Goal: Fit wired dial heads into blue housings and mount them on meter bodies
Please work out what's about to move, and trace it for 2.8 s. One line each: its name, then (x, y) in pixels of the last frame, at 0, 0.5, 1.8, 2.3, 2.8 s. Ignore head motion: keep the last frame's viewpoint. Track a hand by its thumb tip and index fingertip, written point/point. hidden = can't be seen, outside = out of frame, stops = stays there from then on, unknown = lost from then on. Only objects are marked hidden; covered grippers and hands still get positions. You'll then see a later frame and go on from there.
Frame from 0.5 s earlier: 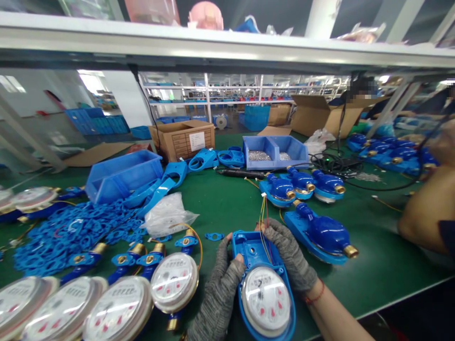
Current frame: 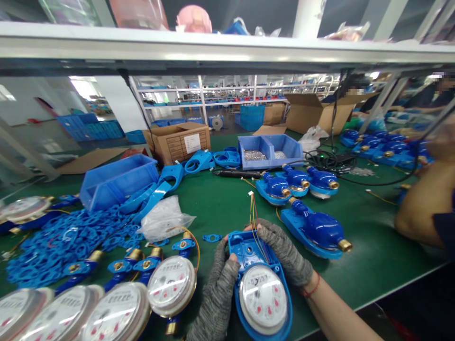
water meter with blue housing and wire: (259, 287) (260, 288) (256, 278) (255, 256) (254, 234)

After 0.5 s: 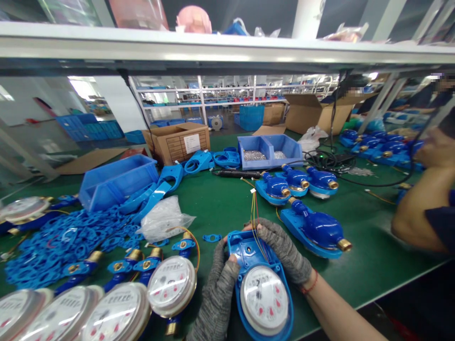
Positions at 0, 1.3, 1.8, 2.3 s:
water meter with blue housing and wire: (260, 287) (256, 277) (255, 255) (254, 233)

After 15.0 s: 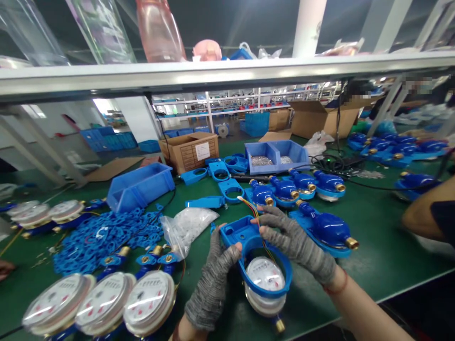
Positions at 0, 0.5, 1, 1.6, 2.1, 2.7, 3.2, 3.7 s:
meter body with white dial: (265, 284) (268, 280) (267, 283) (266, 278) (285, 258) (284, 253) (320, 250) (355, 233)
blue plastic housing: (255, 251) (260, 264) (257, 266) (254, 259) (271, 241) (278, 249) (312, 246) (346, 237)
assembled blue water meter: (325, 230) (325, 230) (325, 230) (325, 230) (325, 230) (324, 225) (342, 230) (366, 215)
right hand: (260, 230)/(255, 225) (250, 237)/(247, 228) (249, 226)/(244, 224) (265, 239)/(256, 230) (277, 274)/(278, 235) (321, 255)/(310, 230) (366, 246)/(328, 227) (385, 232)/(357, 212)

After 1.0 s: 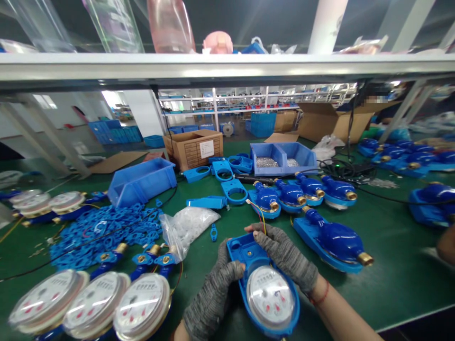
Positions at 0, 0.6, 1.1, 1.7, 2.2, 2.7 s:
meter body with white dial: (270, 297) (269, 291) (291, 271) (289, 263) (329, 263) (369, 247)
blue plastic housing: (260, 277) (257, 268) (276, 250) (283, 258) (321, 259) (358, 251)
assembled blue water meter: (335, 242) (335, 242) (335, 242) (335, 237) (354, 243) (380, 228)
left hand: (240, 264)/(238, 235) (240, 252)/(222, 235) unknown
right hand: (254, 232)/(248, 229) (271, 248)/(260, 237) (282, 289)/(284, 244) (331, 269)/(321, 241) (381, 263)/(339, 238) (402, 249)/(370, 224)

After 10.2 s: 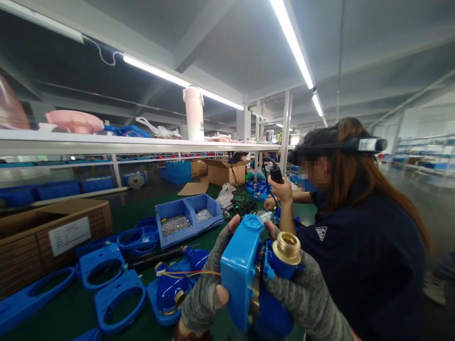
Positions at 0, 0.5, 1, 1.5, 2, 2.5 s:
assembled blue water meter: (259, 279) (260, 283) (257, 306) outside outside outside
right hand: (261, 268)/(255, 232) (260, 274)/(262, 241) (264, 306)/(268, 275) outside outside outside

